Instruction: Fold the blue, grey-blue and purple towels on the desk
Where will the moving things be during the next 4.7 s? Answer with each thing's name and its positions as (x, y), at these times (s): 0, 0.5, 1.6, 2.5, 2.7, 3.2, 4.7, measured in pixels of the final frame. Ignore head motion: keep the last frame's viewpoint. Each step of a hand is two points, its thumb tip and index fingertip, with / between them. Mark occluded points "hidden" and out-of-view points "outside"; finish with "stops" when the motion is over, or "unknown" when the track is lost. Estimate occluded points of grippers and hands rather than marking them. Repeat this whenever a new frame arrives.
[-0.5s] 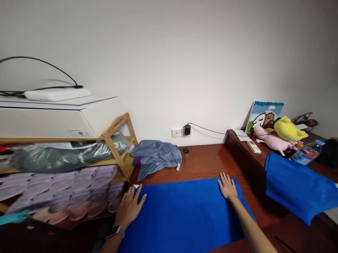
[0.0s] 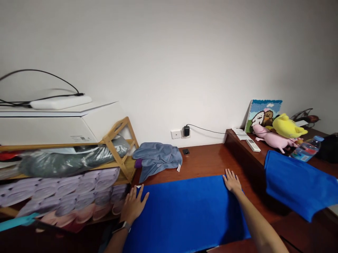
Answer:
left hand: (147, 194)/(141, 185) (159, 193)/(158, 183) (159, 218)/(162, 205) (156, 221)/(156, 207) (183, 219)/(184, 204) (124, 235)/(126, 220) (142, 198)/(138, 188)
right hand: (224, 175)/(226, 169) (177, 192)/(178, 181) (160, 216)/(163, 201) (237, 198)/(238, 189) (215, 201)/(216, 189) unknown

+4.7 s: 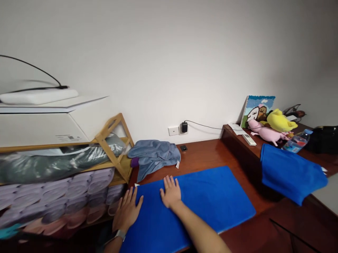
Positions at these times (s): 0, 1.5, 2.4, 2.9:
left hand: (140, 198)/(135, 188) (144, 196)/(142, 187) (174, 187)/(173, 178) (141, 196)/(138, 186)
right hand: (161, 188)/(164, 178) (206, 173)/(210, 166) (181, 183)/(181, 175) (223, 173)/(226, 167)

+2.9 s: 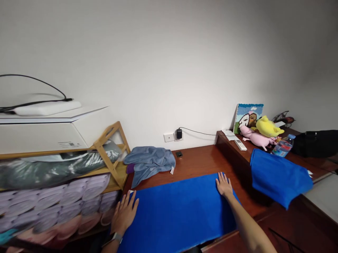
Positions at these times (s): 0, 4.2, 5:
blue towel: (178, 211) (116, 250) outside
left hand: (135, 203)/(133, 193) outside (109, 250)/(114, 231)
right hand: (218, 179)/(220, 173) (127, 185)/(134, 181) (243, 200)/(240, 192)

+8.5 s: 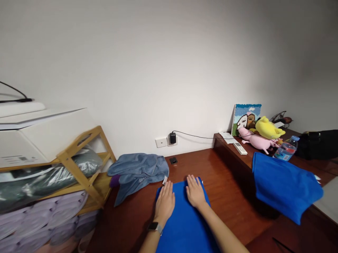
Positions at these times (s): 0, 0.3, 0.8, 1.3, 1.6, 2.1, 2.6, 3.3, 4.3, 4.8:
left hand: (172, 193)/(172, 183) (171, 192)/(167, 183) (178, 199)/(179, 187) (162, 211)/(159, 201) (164, 240)/(166, 221) (168, 243)/(167, 223) (178, 235)/(177, 217) (184, 231)/(184, 214) (173, 246)/(168, 225) (180, 237)/(174, 218)
right hand: (187, 187)/(186, 177) (190, 184)/(191, 176) (184, 193)/(184, 182) (197, 192)/(198, 183) (175, 219)/(175, 203) (207, 205)/(207, 194) (188, 227)/(188, 211) (190, 225)/(188, 209) (208, 223)/(211, 208) (195, 222)/(196, 207)

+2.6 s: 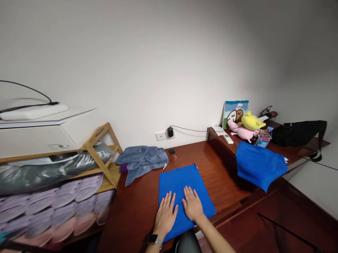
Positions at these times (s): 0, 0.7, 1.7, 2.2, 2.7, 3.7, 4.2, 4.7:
left hand: (176, 205)/(175, 193) (180, 201)/(180, 190) (172, 211)/(168, 198) (177, 205)/(172, 194) (174, 189)/(173, 179) (173, 179)/(171, 172) (169, 178)/(168, 171) (168, 177)/(164, 170)
right hand: (183, 198)/(184, 188) (185, 196)/(184, 186) (199, 195)/(202, 185) (189, 195)/(190, 185) (183, 182)/(184, 173) (176, 176)/(177, 169) (187, 169)/(189, 163) (188, 170)/(190, 164)

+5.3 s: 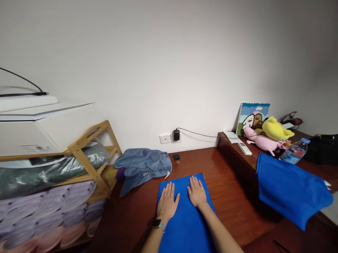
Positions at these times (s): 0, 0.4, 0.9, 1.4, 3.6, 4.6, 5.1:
grey-blue towel: (143, 166) (143, 166) (143, 166) (143, 166) (143, 166) (142, 165) (157, 199)
left hand: (178, 192)/(175, 182) (166, 193)/(162, 184) (174, 208)/(171, 196) (183, 221)/(185, 206) (252, 145)/(251, 142) (151, 178)/(151, 178) (178, 238)/(184, 235)
right hand: (186, 187)/(188, 177) (199, 182)/(202, 175) (193, 195)/(193, 185) (185, 218)/(184, 202) (328, 162)/(331, 164) unknown

